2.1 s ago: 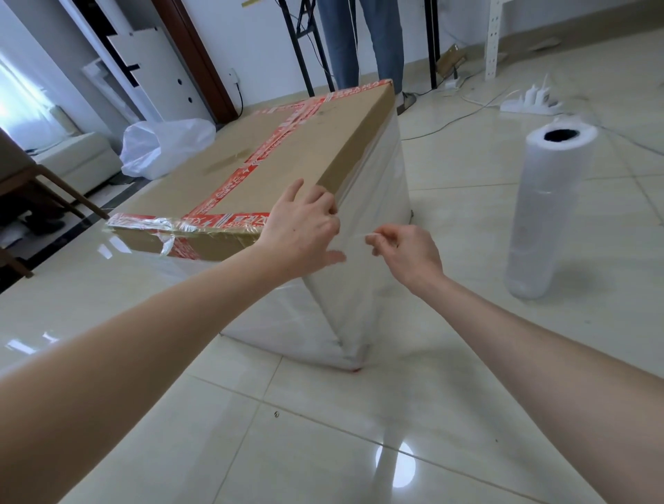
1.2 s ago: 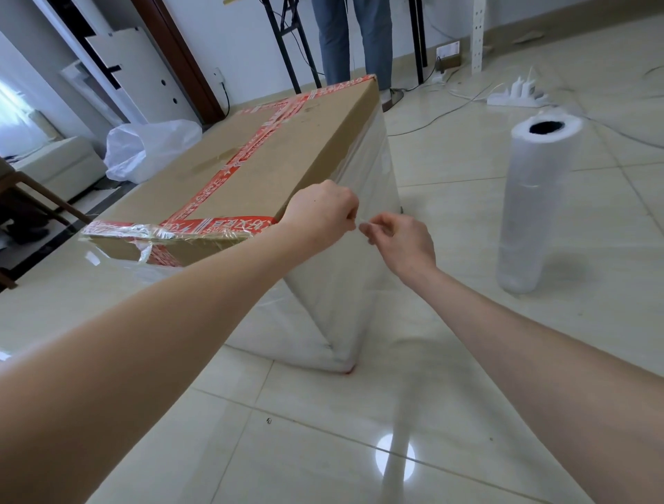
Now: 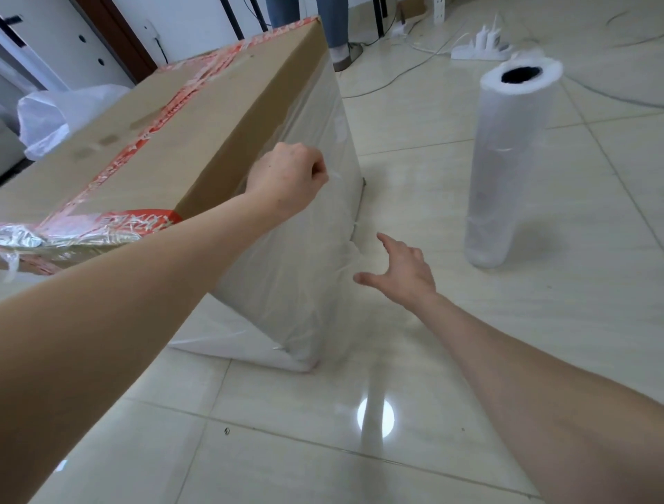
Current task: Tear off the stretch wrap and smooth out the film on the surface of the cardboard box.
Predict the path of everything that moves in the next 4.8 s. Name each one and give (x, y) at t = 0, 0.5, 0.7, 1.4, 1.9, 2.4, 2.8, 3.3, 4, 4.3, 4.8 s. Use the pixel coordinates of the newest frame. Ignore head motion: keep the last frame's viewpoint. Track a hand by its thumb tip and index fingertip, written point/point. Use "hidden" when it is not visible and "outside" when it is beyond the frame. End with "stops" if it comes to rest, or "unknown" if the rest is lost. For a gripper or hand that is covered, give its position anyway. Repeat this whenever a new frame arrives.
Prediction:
clear stretch film sheet: (301, 270) (303, 259) (307, 254) (295, 269) (287, 269) (275, 267) (273, 267) (282, 281) (275, 278) (269, 273) (277, 293)
left hand: (318, 168)/(317, 174) (306, 155)/(308, 167) (316, 160)/(318, 170) (292, 166)/(295, 181) (289, 172)/(300, 177) (291, 168)/(298, 170) (297, 158)/(305, 165) (329, 215)/(331, 221) (313, 238)/(321, 206) (315, 210)/(322, 183) (328, 244)/(339, 225)
right hand: (355, 274)/(378, 239) (391, 265)/(386, 271) (396, 268)/(391, 274) (379, 263)/(371, 263) (368, 262)/(366, 264) (349, 260)/(349, 261) (343, 254)/(345, 253) (369, 255)/(376, 243) (313, 242)/(329, 240) (324, 236)/(335, 235) (323, 249)/(341, 241)

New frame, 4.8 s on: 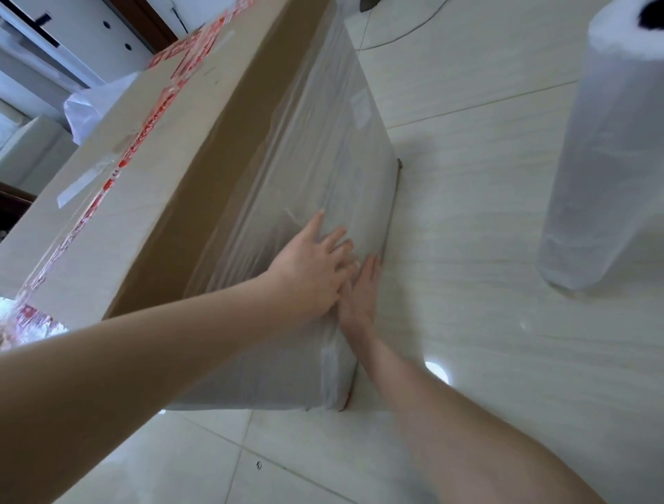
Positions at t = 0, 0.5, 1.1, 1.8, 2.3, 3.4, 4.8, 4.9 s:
clear stretch film sheet: (290, 338) (282, 319) (292, 312) (281, 324) (306, 333) (286, 314) (283, 314) (281, 309)
left hand: (344, 285)/(359, 252) (322, 257)/(332, 208) (332, 245)/(340, 196) (314, 252)/(322, 197) (345, 266)/(350, 222) (322, 204)/(323, 171) (318, 240)/(319, 184) (324, 228)/(324, 172)
right hand: (346, 270)/(369, 255) (349, 250)/(367, 247) (361, 229)/(390, 224) (324, 239)/(348, 229) (374, 245)/(395, 241) (381, 243)/(402, 242) (331, 228)/(351, 215) (351, 222)/(372, 214)

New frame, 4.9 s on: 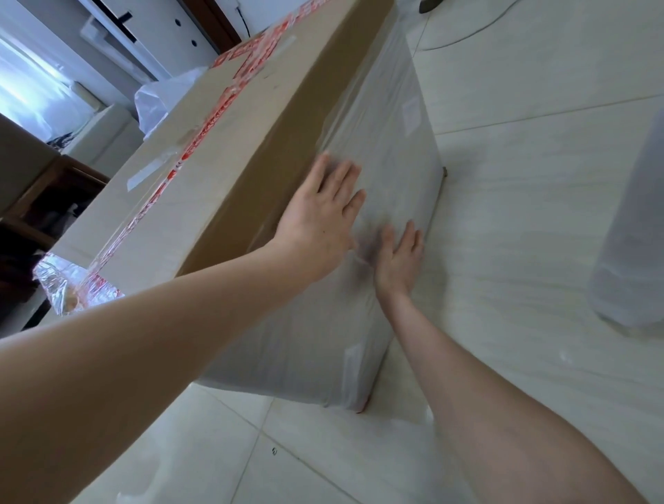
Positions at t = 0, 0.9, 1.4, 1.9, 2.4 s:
clear stretch film sheet: (311, 307) (320, 329) (310, 316) (312, 309) (319, 310)
left hand: (362, 234)/(368, 179) (358, 275)/(373, 226) (356, 254)/(369, 202) (361, 223)/(369, 183) (358, 240)/(366, 198)
right hand: (389, 229)/(411, 223) (371, 251)/(394, 242) (383, 256)/(404, 257) (404, 243)/(419, 244) (378, 232)/(396, 226)

